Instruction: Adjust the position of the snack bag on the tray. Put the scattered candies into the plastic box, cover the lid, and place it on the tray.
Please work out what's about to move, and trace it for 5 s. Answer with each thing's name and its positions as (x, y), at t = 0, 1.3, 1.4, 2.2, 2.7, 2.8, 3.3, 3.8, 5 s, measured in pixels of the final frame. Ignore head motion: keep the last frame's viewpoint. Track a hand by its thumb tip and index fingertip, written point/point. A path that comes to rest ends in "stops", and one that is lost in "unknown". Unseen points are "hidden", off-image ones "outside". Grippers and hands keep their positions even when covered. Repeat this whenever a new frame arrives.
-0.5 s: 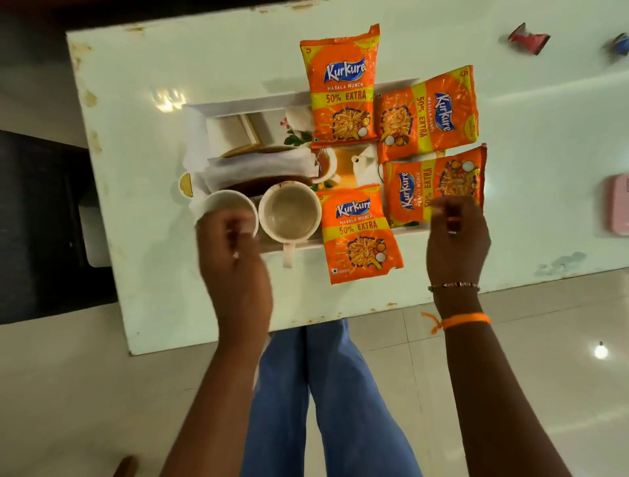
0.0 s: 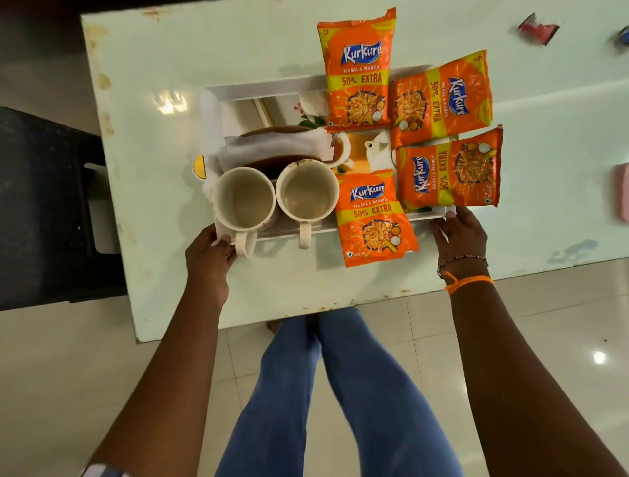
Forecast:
white serving tray with mugs and snacks: (329, 155) (390, 99) stops
clear plastic box: (623, 194) (623, 194) outside (558, 175) (564, 172) (554, 160) (538, 87) (527, 78) (572, 159)
pink box lid: (627, 192) (627, 192) outside outside (622, 129) (615, 126) outside stops
blue and brown wrapped candy: (624, 36) (624, 36) (624, 36) (624, 36) (624, 36) (624, 36) (628, 52) (628, 39) outside
red wrapped candy: (539, 30) (539, 30) (539, 30) (539, 30) (539, 30) (539, 30) (539, 30) (539, 30) (573, 164)
left hand: (232, 241)/(231, 223) (417, 244)/(423, 234) (486, 240)/(499, 234) outside/(621, 112) outside outside/(627, 75) outside (628, 54)/outside outside
right hand: (446, 214)/(449, 204) (628, 171)/outside outside outside outside/(610, 135) (623, 118)/(609, 118) outside/(614, 42) (585, 13)/(566, 3) outside

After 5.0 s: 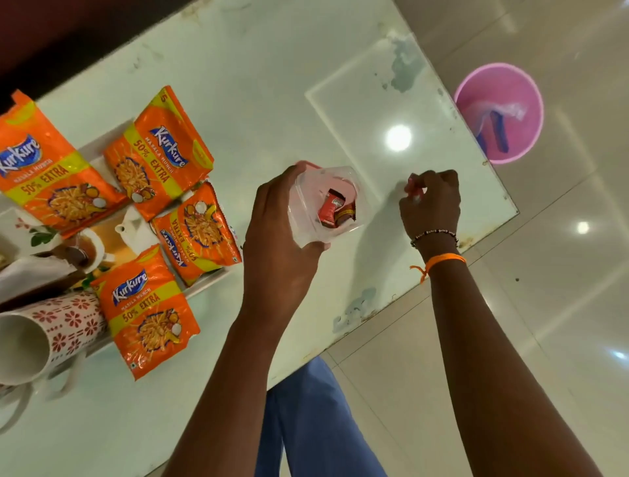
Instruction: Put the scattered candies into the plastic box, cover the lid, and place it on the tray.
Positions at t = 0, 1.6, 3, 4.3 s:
clear plastic box: (325, 205) outside outside outside
pink box lid: (308, 165) (40, 320) outside outside
red wrapped candy: (330, 208) (128, 305) hidden hidden
left hand: (339, 242)/(304, 168) (50, 402)/outside outside outside
right hand: (420, 198)/(412, 188) (0, 412)/(69, 280) outside outside/(5, 225)

